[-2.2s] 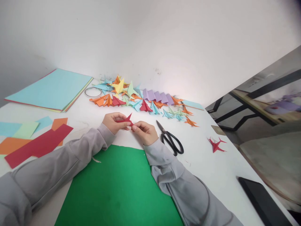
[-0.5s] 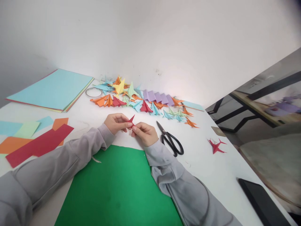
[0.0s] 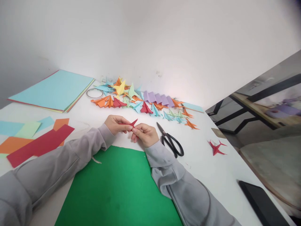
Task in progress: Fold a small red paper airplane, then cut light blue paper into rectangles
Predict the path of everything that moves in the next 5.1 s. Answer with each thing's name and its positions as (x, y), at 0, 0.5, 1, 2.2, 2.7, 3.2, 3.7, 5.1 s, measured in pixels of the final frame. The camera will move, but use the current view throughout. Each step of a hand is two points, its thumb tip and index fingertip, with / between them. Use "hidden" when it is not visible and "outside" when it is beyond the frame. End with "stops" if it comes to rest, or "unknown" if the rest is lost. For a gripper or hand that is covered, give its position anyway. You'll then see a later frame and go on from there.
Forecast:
small red paper airplane: (133, 124) (130, 129) (126, 133) (135, 125) (135, 124) (135, 123) stops
left hand: (135, 128)/(130, 125) (137, 128)/(131, 125) (137, 127)/(131, 127) (136, 129)/(132, 123) (135, 124)/(130, 119) (127, 112)/(129, 114) (136, 127)/(130, 123) (136, 130)/(132, 125)
right hand: (132, 129)/(132, 132) (128, 132)/(131, 136) (125, 137)/(129, 142) (132, 129)/(134, 133) (135, 125)/(135, 130) (136, 123)/(136, 129) (134, 126)/(133, 127) (133, 128)/(134, 123)

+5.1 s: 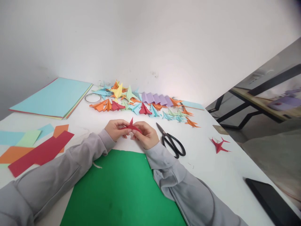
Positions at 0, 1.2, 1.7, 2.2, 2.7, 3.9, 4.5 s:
right hand: (132, 130)/(132, 126) (130, 133)/(134, 131) (133, 133)/(134, 129) (133, 132)/(135, 128) (135, 131)/(137, 130) (136, 131)/(137, 130) (138, 129)/(138, 127)

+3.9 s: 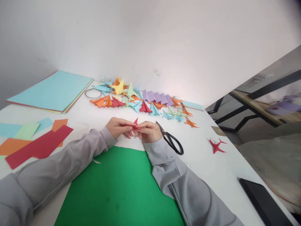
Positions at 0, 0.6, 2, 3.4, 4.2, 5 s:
left hand: (136, 129)/(136, 125) (134, 126)/(135, 123) (137, 133)/(132, 125) (135, 133)/(129, 126) (136, 129)/(133, 119) (136, 129)/(132, 122)
right hand: (136, 129)/(137, 127) (138, 126)/(138, 125) (133, 131)/(139, 126) (134, 129)/(135, 128) (134, 125)/(136, 131) (133, 124)/(134, 133)

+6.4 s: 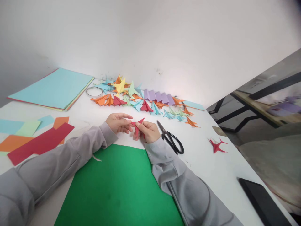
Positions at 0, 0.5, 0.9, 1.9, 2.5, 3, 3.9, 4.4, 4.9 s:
left hand: (133, 122)/(133, 118) (131, 120)/(132, 118) (132, 117)/(129, 116) (129, 117)/(130, 114) (137, 124)/(133, 121) (137, 126)/(132, 120) (129, 120)/(134, 119) (135, 121)/(132, 121) (137, 125)/(135, 121)

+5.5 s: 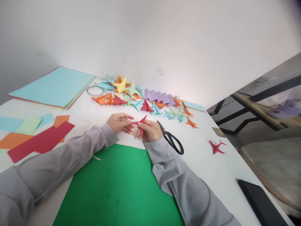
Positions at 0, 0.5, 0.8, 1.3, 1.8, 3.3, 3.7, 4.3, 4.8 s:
small red paper airplane: (141, 122) (141, 123) (138, 126) (136, 124) (136, 123) (136, 123) (137, 123) (135, 125) (134, 123)
left hand: (135, 122)/(133, 119) (136, 122)/(133, 118) (138, 129)/(134, 120) (137, 128)/(134, 122) (136, 128)/(135, 120) (133, 119)/(132, 117) (131, 119)/(133, 116) (137, 122)/(131, 117) (137, 125)/(133, 119)
right hand: (137, 122)/(138, 128) (136, 123)/(138, 128) (138, 120)/(135, 131) (135, 124)/(136, 131) (137, 121)/(135, 133) (135, 123)/(136, 130) (135, 124)/(136, 129) (139, 120)/(133, 131) (134, 125)/(134, 131)

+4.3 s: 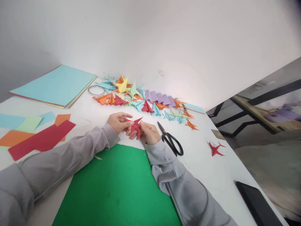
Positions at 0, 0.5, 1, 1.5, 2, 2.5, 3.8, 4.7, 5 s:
small red paper airplane: (136, 126) (135, 124) (135, 123) (135, 122) (135, 123) (134, 120) (136, 122) stops
left hand: (138, 123)/(132, 118) (138, 125)/(134, 119) (138, 123)/(132, 117) (137, 124)/(133, 117) (136, 127)/(139, 117) (134, 124)/(136, 116) (138, 125)/(136, 123) (138, 123)/(132, 123) (138, 123)/(131, 123)
right hand: (140, 120)/(133, 131) (135, 125)/(135, 131) (142, 120)/(136, 129) (135, 124)/(137, 124) (139, 124)/(137, 122) (138, 124)/(137, 117) (136, 124)/(136, 124) (136, 123)/(141, 122) (136, 123)/(141, 120)

